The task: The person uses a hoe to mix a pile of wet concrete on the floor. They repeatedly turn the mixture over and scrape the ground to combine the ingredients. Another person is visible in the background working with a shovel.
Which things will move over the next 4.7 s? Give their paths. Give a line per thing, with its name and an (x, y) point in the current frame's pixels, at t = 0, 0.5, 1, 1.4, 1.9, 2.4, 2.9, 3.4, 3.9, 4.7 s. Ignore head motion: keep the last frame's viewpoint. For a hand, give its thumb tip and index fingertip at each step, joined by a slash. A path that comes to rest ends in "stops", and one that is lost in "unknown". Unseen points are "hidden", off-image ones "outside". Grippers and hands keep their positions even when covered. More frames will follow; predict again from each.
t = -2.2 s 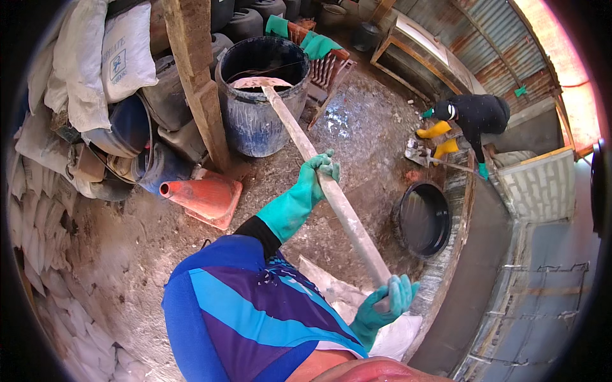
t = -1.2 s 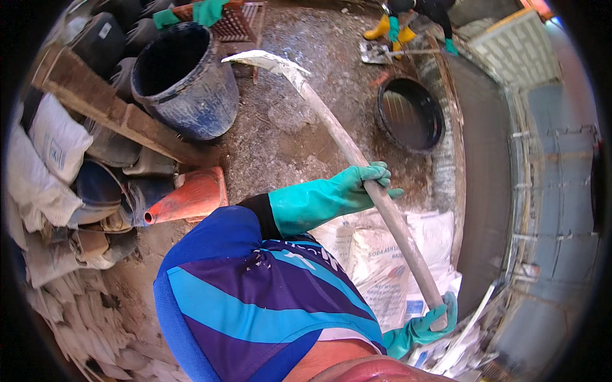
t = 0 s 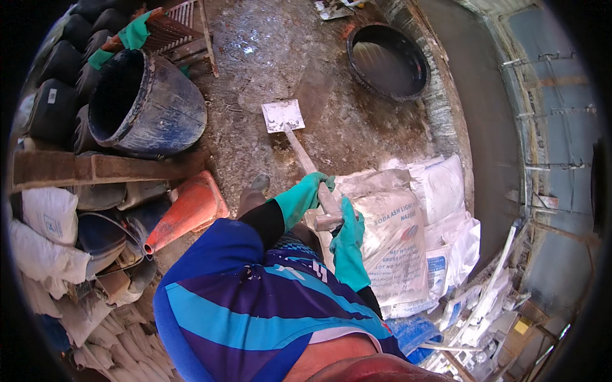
white-bladed shovel with wooden T-handle: (300, 153) (303, 153) (314, 141) (320, 150) (323, 135) (314, 125) (306, 108) (307, 88) (306, 91) (314, 85)
left hand: (327, 177)/(331, 179) (319, 171)/(324, 173) (328, 163)/(333, 165) (334, 172)/(335, 174) (334, 158)/(337, 161) (320, 146)/(322, 146) (308, 127)/(311, 127) unknown
right hand: (347, 202)/(347, 210) (333, 194)/(332, 203) (343, 184)/(343, 189) (354, 198)/(353, 202) (357, 182)/(354, 184) (344, 168)/(338, 175) (318, 148)/(318, 151) (319, 128)/(319, 133) (322, 126)/(322, 131) (340, 115)/(338, 120)

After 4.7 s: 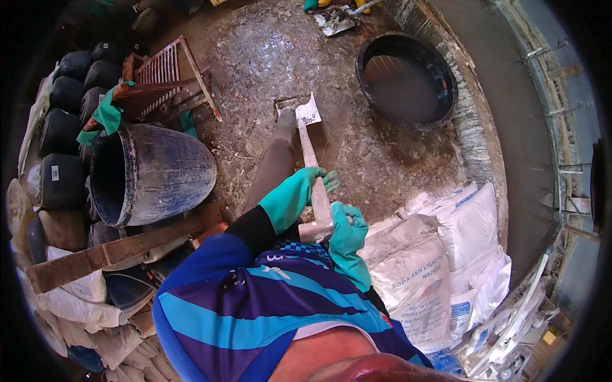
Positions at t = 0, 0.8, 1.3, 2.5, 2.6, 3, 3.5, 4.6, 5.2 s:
white-bladed shovel with wooden T-handle: (309, 155) (303, 149) (303, 134) (302, 127) (308, 125) (312, 127) (302, 132) (193, 136) (136, 198)
left hand: (321, 169)/(323, 170) (313, 167)/(316, 168) (314, 154)/(318, 152) (312, 145)/(315, 147) (322, 138)/(324, 140) (333, 163)/(333, 164) (321, 154)/(322, 155) (248, 130)/(250, 127) (161, 188)/(154, 169)
right hand: (337, 206)/(336, 210) (320, 204)/(318, 209) (325, 189)/(325, 194) (322, 173)/(320, 177) (340, 169)/(337, 174) (348, 199)/(347, 204) (349, 232)/(347, 234) (435, 232)/(440, 219) (378, 254)/(388, 247)

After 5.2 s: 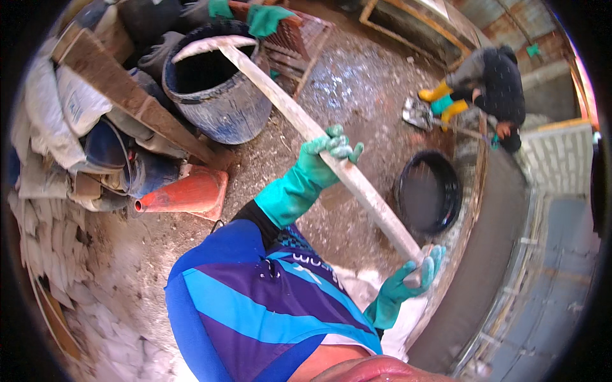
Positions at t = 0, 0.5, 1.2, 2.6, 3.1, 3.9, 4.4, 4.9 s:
white-bladed shovel with wooden T-handle: (302, 124) (397, 188) (325, 226) (288, 231) (256, 205) (274, 127) (290, 111) (301, 118)
left hand: (329, 142)/(337, 128) (398, 241)/(407, 241) (331, 252)/(333, 256) (304, 260)/(308, 265) (272, 219)/(276, 241) (299, 146)/(302, 162) (312, 131)/(316, 145) (314, 141)/(317, 154)
right hand: (419, 263)/(431, 260) (364, 335)/(369, 337) (333, 330)/(340, 331) (306, 287)/(307, 286) (253, 240)/(259, 237) (296, 107)/(297, 112) (318, 83)/(317, 87) (331, 110)/(330, 109)

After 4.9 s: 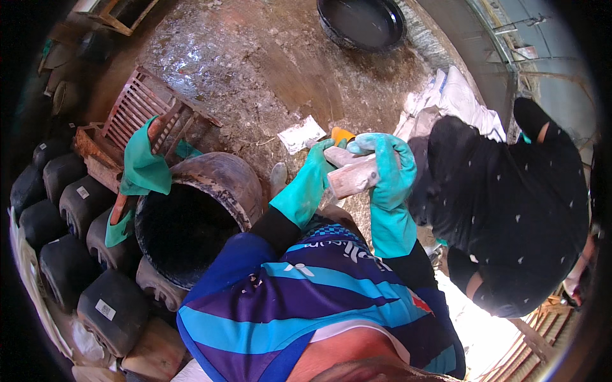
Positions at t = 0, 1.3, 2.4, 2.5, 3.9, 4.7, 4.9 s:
white-bladed shovel with wooden T-handle: (331, 155) (368, 167) (399, 182) (397, 182) (389, 183) (381, 161) (384, 164)
left hand: (339, 138)/(354, 140) (373, 154)/(376, 156) (407, 173)/(408, 170) (406, 173)/(408, 171) (393, 180)/(393, 175) (385, 162)/(385, 157) (387, 165)/(388, 160)
right hand: (382, 142)/(373, 139) (441, 175)/(436, 177) (442, 192)/(442, 191) (442, 193)/(442, 192) (426, 209)/(426, 209) (419, 177)/(420, 177) (417, 183)/(417, 182)

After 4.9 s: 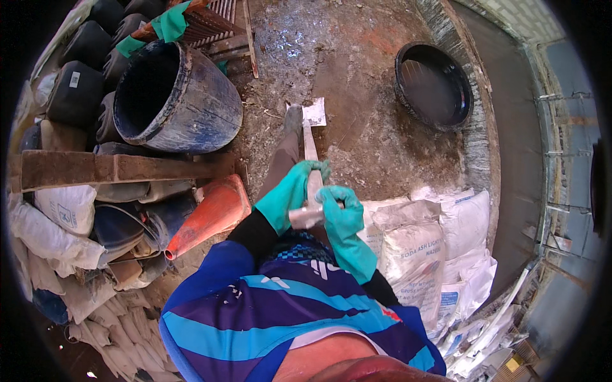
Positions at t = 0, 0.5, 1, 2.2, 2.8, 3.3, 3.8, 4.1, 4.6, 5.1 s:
white-bladed shovel with wooden T-handle: (311, 153) (314, 143) (319, 110) (317, 70) (315, 80) (322, 55) (353, 53) (322, 56) (286, 58) (304, 89)
left hand: (320, 168)/(326, 167) (322, 156)/(327, 155) (323, 131)/(327, 130) (332, 103)/(331, 102) (326, 96)/(323, 97) (341, 84)/(338, 83) (413, 102)/(405, 101) (417, 101)/(409, 101) (369, 81)/(370, 75) (348, 96)/(350, 96)
right hand: (327, 196)/(328, 196) (329, 185)/(329, 188) (341, 144)/(341, 146) (344, 117)/(346, 118) (331, 147)/(325, 152) (355, 151)/(346, 159) (448, 206)/(440, 207) (486, 203)/(482, 197) (492, 183)/(484, 181) (471, 244)/(474, 236)

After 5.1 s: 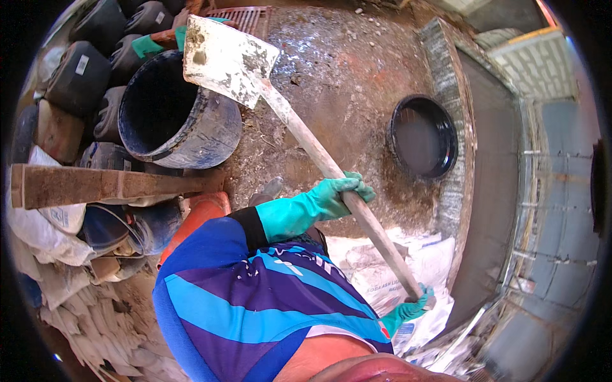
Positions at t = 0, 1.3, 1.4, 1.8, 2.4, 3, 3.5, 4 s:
white-bladed shovel with wooden T-handle: (316, 151) (304, 197) (302, 202) (294, 228) (290, 208) (295, 203) (281, 195) (279, 181)
left hand: (356, 180)/(357, 179) (328, 210)/(331, 212) (324, 211)/(327, 213) (309, 231)/(313, 230) (302, 225)/(305, 223) (305, 215)/(309, 212) (286, 212)/(290, 208) (280, 208)/(285, 195)
right hand: (427, 295)/(430, 288) (342, 256)/(357, 251) (336, 259)/(350, 254) (322, 275)/(326, 268) (305, 259)/(306, 260) (317, 248)/(317, 248) (284, 238)/(285, 239) (279, 221)/(280, 221)

